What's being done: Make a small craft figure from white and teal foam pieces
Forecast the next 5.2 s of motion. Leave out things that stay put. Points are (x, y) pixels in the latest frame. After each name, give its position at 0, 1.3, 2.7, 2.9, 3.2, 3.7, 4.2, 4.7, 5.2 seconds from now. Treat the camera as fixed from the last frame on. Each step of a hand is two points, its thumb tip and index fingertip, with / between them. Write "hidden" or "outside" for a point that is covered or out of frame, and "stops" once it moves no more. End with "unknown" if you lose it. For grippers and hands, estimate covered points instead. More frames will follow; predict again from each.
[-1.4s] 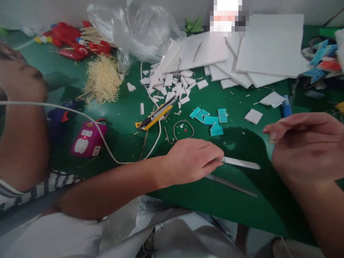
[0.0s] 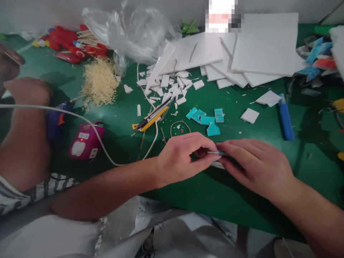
grey fineliner pen: (221, 153) (219, 154) hidden (298, 135) (296, 161) (242, 144) (238, 146) (273, 148) (280, 143)
small grey pen cap: (212, 152) hidden (209, 148) (207, 146) (209, 154) stops
left hand: (217, 153)/(215, 155) (215, 155)/(212, 158) (205, 148)/(201, 151) (203, 147)/(199, 151) (210, 156)/(201, 157) (205, 142)/(208, 132) (205, 142)/(211, 123) (203, 141)/(211, 122) (204, 139)/(216, 121)

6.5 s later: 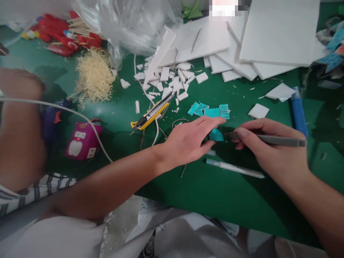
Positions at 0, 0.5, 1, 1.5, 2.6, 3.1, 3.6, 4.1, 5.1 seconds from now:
right hand: (234, 129)/(237, 133) (233, 129)/(236, 134) (233, 130)/(236, 136) (233, 130)/(236, 135) (235, 133)/(239, 136) (233, 134)/(237, 138) (234, 134)/(238, 139) (235, 134)/(237, 140) (233, 132)/(236, 137)

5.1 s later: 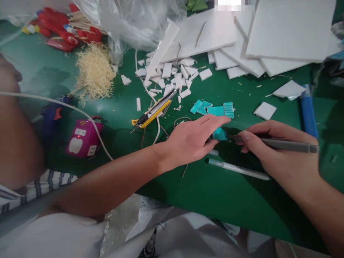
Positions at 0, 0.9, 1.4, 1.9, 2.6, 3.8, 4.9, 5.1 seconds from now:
grey fineliner pen: (274, 143) (268, 138) (267, 137) (272, 140) (269, 140) (273, 144) (270, 138) (270, 138)
right hand: (238, 132)/(241, 137) (235, 128)/(238, 132) (234, 129)/(237, 132) (236, 130)/(240, 134) (235, 130)/(239, 134) (238, 132)/(242, 136) (235, 127)/(239, 130) (235, 127)/(241, 130)

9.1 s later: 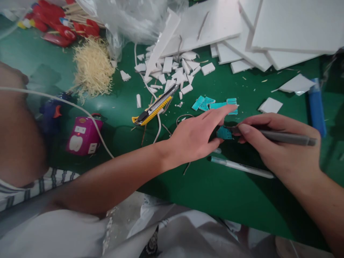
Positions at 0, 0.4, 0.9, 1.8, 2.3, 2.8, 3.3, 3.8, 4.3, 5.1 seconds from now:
grey fineliner pen: (273, 135) (275, 137) (272, 137) (275, 140) (280, 144) (275, 143) (281, 147) (278, 145) (273, 137) (270, 136)
right hand: (238, 126)/(240, 128) (238, 126)/(242, 129) (236, 126)/(239, 130) (238, 129)/(240, 133) (240, 130)/(244, 134) (237, 131)/(239, 135) (242, 133)/(245, 139) (240, 134)/(243, 141) (236, 126)/(239, 129) (234, 127)/(236, 129)

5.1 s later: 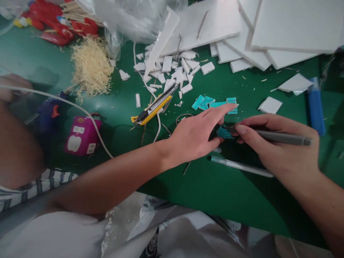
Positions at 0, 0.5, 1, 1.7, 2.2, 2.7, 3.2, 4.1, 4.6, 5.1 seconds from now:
grey fineliner pen: (270, 135) (273, 137) (270, 138) (272, 141) (276, 142) (274, 142) (269, 137) (267, 138) (267, 139) (274, 140)
right hand: (234, 126)/(236, 128) (237, 126)/(239, 130) (236, 128)/(237, 131) (237, 129)/(239, 134) (238, 129)/(239, 135) (237, 131)/(238, 137) (233, 126)/(236, 130) (233, 127)/(234, 130) (233, 128)/(235, 132) (235, 128)/(238, 132)

